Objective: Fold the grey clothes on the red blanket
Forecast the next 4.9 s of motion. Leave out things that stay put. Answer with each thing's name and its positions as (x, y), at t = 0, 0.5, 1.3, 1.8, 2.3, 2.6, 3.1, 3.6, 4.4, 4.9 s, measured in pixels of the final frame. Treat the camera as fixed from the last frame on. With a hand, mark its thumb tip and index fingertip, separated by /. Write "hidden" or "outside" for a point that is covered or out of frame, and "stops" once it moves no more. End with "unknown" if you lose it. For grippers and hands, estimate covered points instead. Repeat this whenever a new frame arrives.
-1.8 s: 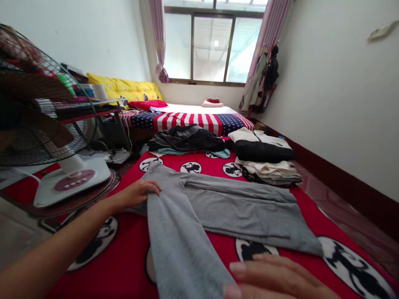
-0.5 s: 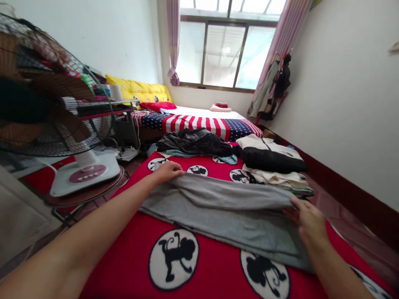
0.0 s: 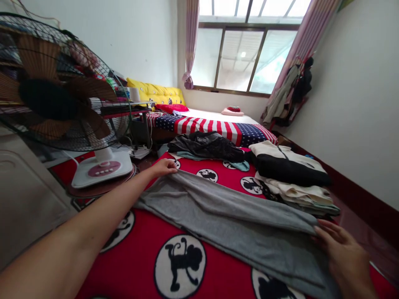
grey long-sleeved shirt: (228, 220) (224, 215) (231, 217) (232, 215) (223, 208) (227, 214) (236, 215) (239, 218) (213, 212) (229, 218)
left hand: (179, 172)/(176, 173) (189, 173)/(189, 181) (190, 188)/(184, 179) (170, 178)/(174, 169) (169, 170)/(171, 170) (179, 170)/(184, 171) (205, 195)/(204, 182) (204, 195)/(203, 183) (201, 195)/(201, 182) (216, 212)/(217, 197)
right hand: (314, 225)/(318, 221) (233, 222)/(224, 217) (210, 198)/(208, 197) (205, 206)/(203, 210) (225, 189)/(224, 187) (225, 189)/(222, 188) (208, 198)/(210, 184) (204, 201)/(206, 188) (274, 214)/(277, 203) (285, 225)/(282, 211)

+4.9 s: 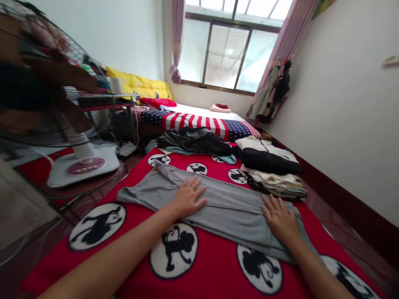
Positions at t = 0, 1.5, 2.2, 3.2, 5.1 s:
left hand: (207, 201)/(207, 188) (141, 179)/(129, 179) (143, 182)/(142, 183) (279, 275)/(265, 213) (183, 188)/(183, 184)
right hand: (265, 207)/(263, 196) (267, 206)/(264, 199) (138, 211)/(149, 182) (281, 208)/(280, 208) (251, 215)/(252, 206)

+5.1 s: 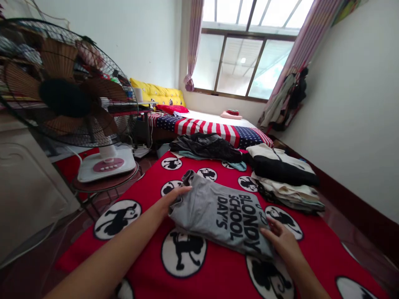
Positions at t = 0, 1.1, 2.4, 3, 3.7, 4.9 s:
grey long-sleeved shirt: (224, 214) (275, 206) (226, 201) (227, 204) (222, 209) (225, 203)
left hand: (195, 190)/(194, 187) (257, 190)/(258, 167) (200, 210)/(209, 207) (198, 227)/(202, 223) (228, 189)/(222, 175) (210, 209)/(209, 193)
right hand: (262, 225)/(263, 216) (286, 150)/(282, 147) (252, 219)/(249, 209) (272, 243)/(258, 229) (228, 182)/(227, 175) (238, 220)/(241, 217)

